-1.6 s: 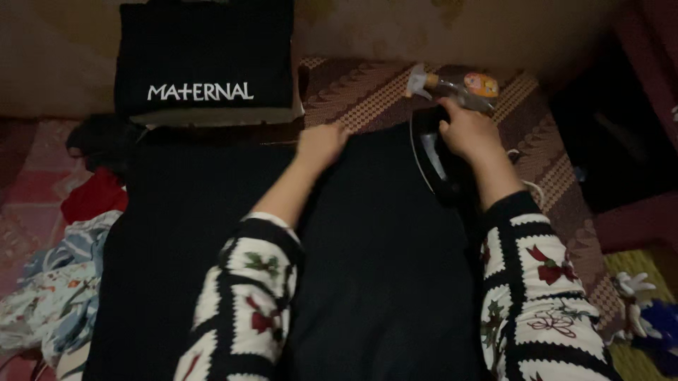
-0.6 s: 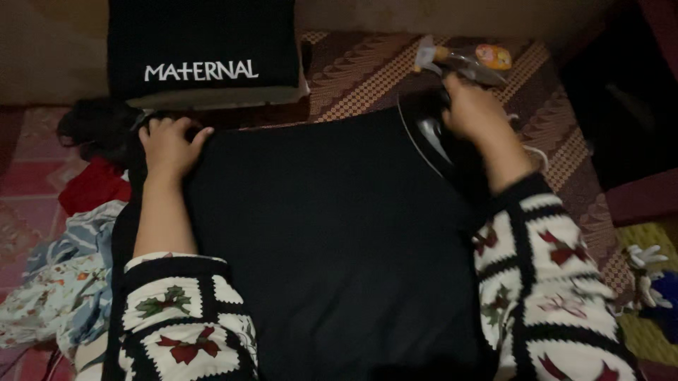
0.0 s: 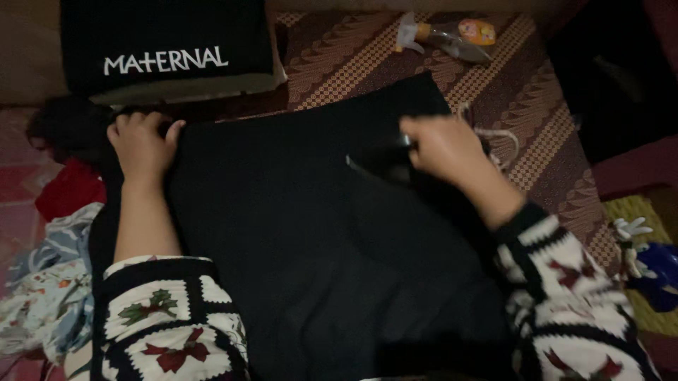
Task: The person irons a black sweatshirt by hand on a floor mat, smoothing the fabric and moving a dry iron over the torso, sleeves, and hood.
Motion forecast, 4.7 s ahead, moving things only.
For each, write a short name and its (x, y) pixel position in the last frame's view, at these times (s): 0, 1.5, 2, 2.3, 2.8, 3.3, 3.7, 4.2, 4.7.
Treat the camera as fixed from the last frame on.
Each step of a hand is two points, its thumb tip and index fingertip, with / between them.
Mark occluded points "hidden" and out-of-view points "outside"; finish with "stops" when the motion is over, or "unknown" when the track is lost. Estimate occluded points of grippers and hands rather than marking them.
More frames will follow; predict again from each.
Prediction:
black clothes iron: (400, 164) (355, 169) (414, 212) (305, 250) (354, 217) (265, 224) (340, 204) (236, 229) (354, 170)
black sweatshirt: (302, 238) (273, 244) (314, 275) (308, 247) (311, 254) (296, 254) (298, 245) (302, 259) (303, 257)
left hand: (182, 123)/(164, 125) (469, 327)/(472, 311) (285, 249)/(286, 241) (108, 209)/(110, 224) (117, 224)/(132, 225) (110, 225)/(113, 230) (121, 199)/(125, 207) (107, 203)/(97, 209) (110, 196)/(106, 200)
right hand: (417, 153)/(412, 141) (365, 159)/(357, 147) (428, 203)/(424, 194) (315, 250)/(312, 234) (371, 217)/(360, 198) (278, 216)/(275, 205) (352, 200)/(347, 188) (248, 214)/(236, 199) (369, 159)/(361, 143)

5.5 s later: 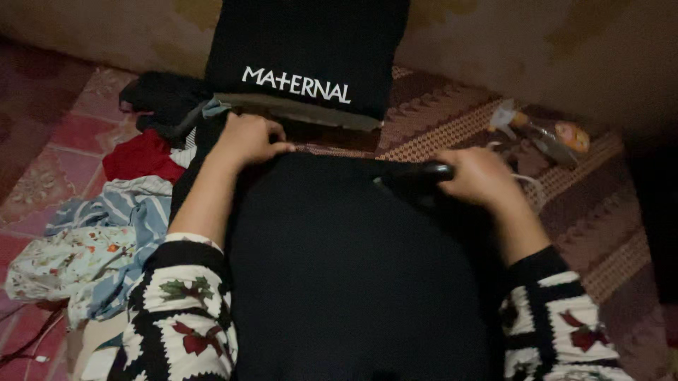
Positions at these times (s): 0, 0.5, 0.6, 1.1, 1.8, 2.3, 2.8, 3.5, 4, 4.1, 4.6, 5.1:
black clothes iron: (424, 185) (481, 185) (469, 184) (378, 170) (346, 181) (358, 182) (296, 156) (273, 180) (272, 219) (255, 193) (337, 202) (246, 244)
black sweatshirt: (355, 265) (367, 264) (364, 265) (337, 260) (327, 271) (333, 266) (311, 261) (315, 267) (317, 265) (313, 263) (328, 264) (320, 262)
left hand: (289, 146)/(279, 139) (284, 137)/(272, 134) (284, 137)/(273, 132) (280, 136)/(266, 129) (266, 134)/(255, 129) (263, 131)/(253, 127) (202, 151)/(194, 160) (186, 152)/(172, 155) (185, 150)/(172, 155) (184, 152)/(169, 155) (202, 161)/(192, 172) (188, 189)/(186, 197)
right hand: (445, 182)/(445, 175) (501, 180)/(494, 163) (491, 179)/(484, 162) (402, 164)/(389, 144) (361, 174)/(360, 160) (369, 175)/(366, 161) (308, 160)/(310, 144) (273, 162)/(282, 144) (278, 201)/(282, 188) (264, 176)/(268, 163) (347, 191)/(350, 175) (245, 235)/(254, 215)

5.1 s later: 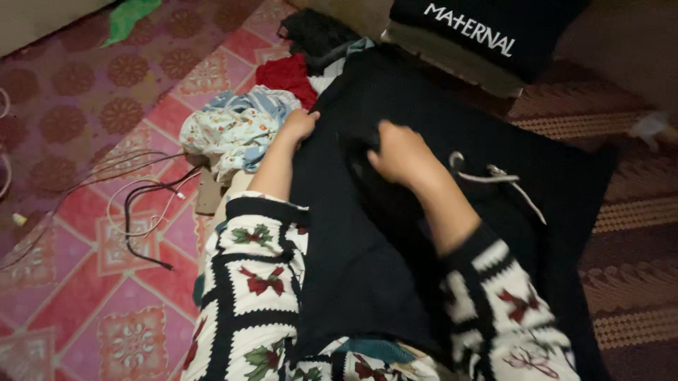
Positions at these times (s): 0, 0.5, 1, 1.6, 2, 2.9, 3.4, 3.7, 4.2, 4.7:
black clothes iron: (371, 167) (383, 212) (428, 147) (452, 131) (485, 210) (470, 145) (502, 153) (503, 145) (475, 107) (581, 182)
black sweatshirt: (408, 217) (419, 208) (403, 217) (404, 218) (404, 223) (402, 221) (418, 227) (422, 224) (421, 224) (425, 231)
left hand: (316, 112)/(311, 120) (308, 100)/(301, 104) (309, 104)/(300, 107) (308, 107)/(298, 111) (309, 109)/(299, 114) (310, 115)/(300, 118) (396, 72)/(398, 67) (417, 76)/(418, 72) (418, 68)/(410, 59) (415, 66)/(412, 54)
right hand: (373, 158)/(386, 143) (395, 201)/(405, 190) (437, 139)/(450, 128) (458, 122)/(474, 108) (501, 203)/(515, 187) (476, 134)/(491, 120) (519, 146)/(529, 125) (527, 137)/(532, 117) (491, 99)/(499, 74) (596, 170)/(609, 151)

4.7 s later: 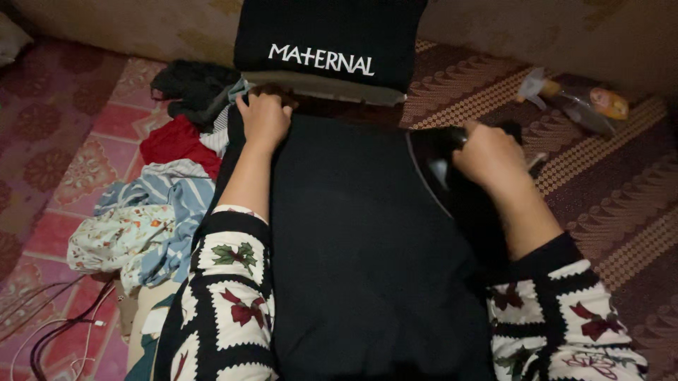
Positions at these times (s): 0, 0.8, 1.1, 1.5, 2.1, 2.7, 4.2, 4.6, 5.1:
black clothes iron: (445, 169) (491, 136) outside outside outside outside stops
black sweatshirt: (355, 249) (359, 246) (371, 248) (365, 243) (349, 292) (400, 320) (431, 283) (359, 302) (373, 296)
left hand: (289, 107)/(282, 97) (282, 110)/(273, 102) (333, 139)/(321, 115) (531, 248)/(491, 228) (619, 280)/(605, 258) (385, 163)/(361, 156) (266, 242)/(262, 237) (140, 292)/(134, 288) (393, 143)/(377, 138)
right hand: (456, 153)/(460, 134) (508, 107)/(523, 97) outside outside outside (577, 280)/(590, 264) outside outside (488, 196)/(491, 194)

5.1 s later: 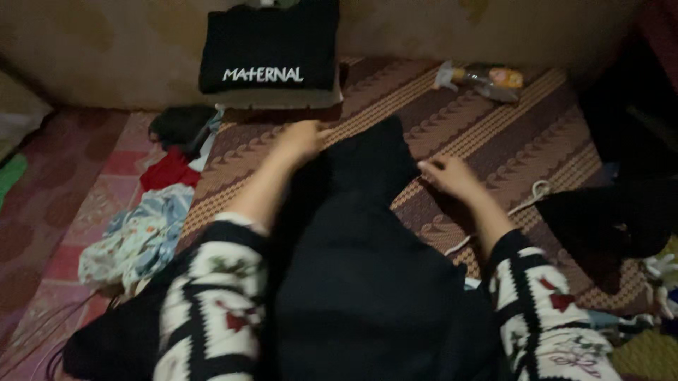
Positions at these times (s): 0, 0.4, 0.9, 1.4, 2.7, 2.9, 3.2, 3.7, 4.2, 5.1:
black sweatshirt: (339, 275) (357, 256) (366, 254) (343, 261) (356, 264) (345, 260) (338, 258) (342, 259) (331, 264) (347, 259)
left hand: (330, 133)/(319, 132) (379, 110)/(375, 105) (368, 107)/(363, 106) (413, 241)/(403, 230) (346, 124)/(335, 125) (303, 152)/(299, 146) (290, 176)/(281, 180) (302, 193)/(289, 176) (272, 185)/(264, 181) (312, 154)/(306, 147)
right hand: (422, 166)/(428, 166) (417, 151)/(417, 153) (416, 153)/(423, 151) (421, 149)/(425, 150) (425, 145)/(435, 138) (393, 124)/(391, 116) (366, 137)/(373, 119) (366, 140)/(373, 121) (362, 141)/(370, 123) (529, 200)/(550, 184)

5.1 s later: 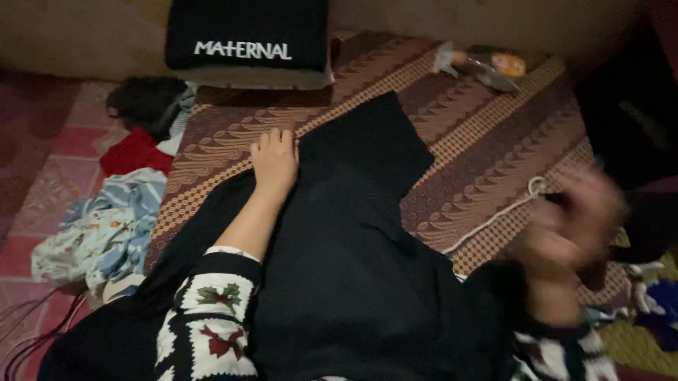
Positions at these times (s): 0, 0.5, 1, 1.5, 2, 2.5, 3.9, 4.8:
black clothes iron: (625, 228) (602, 194) (404, 162) (407, 162) (392, 122) (423, 186) (377, 174) (378, 224)
black sweatshirt: (334, 259) (334, 265) (326, 261) (325, 268) (324, 269) (329, 263) (317, 259) (319, 269)
left hand: (297, 144)/(290, 136) (313, 148)/(311, 143) (319, 125)/(311, 119) (323, 123)/(311, 120) (321, 125)/(312, 118) (322, 127)/(312, 124) (262, 171)/(253, 175) (314, 138)/(301, 138)
right hand: (538, 208)/(562, 192) (599, 211)/(638, 205) (405, 141)/(418, 118) (413, 137)/(421, 117) (394, 98)/(404, 77) (429, 164)/(440, 144) (382, 157)/(383, 136) (386, 214)/(394, 192)

